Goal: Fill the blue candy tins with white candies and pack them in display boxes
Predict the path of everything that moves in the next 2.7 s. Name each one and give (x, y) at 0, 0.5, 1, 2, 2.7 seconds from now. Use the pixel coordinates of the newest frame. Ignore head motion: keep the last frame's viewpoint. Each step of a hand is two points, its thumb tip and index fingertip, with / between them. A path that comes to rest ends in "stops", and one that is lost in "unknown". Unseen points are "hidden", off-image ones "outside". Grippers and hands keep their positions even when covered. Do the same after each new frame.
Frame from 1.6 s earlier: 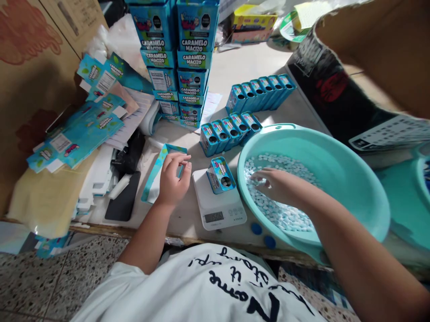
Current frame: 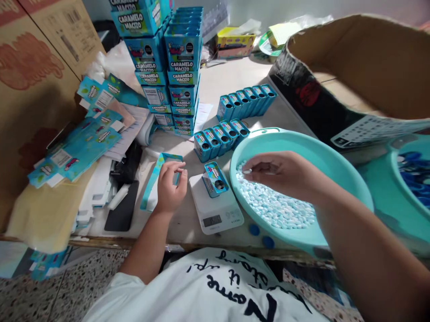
small white candy: (247, 170) (217, 179) hidden hidden hidden
right hand: (242, 175)/(243, 174) (220, 177)/(216, 182) (216, 183)/(215, 188) (256, 179)/(239, 184) (256, 200)/(248, 196)

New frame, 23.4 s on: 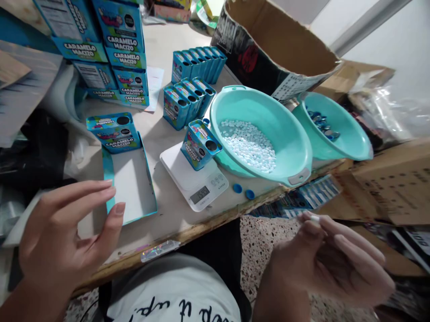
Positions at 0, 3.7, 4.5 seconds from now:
small white candy: (314, 218) hidden (255, 196)
right hand: (303, 217)/(349, 238) (262, 207)/(255, 198) (254, 202)/(253, 196)

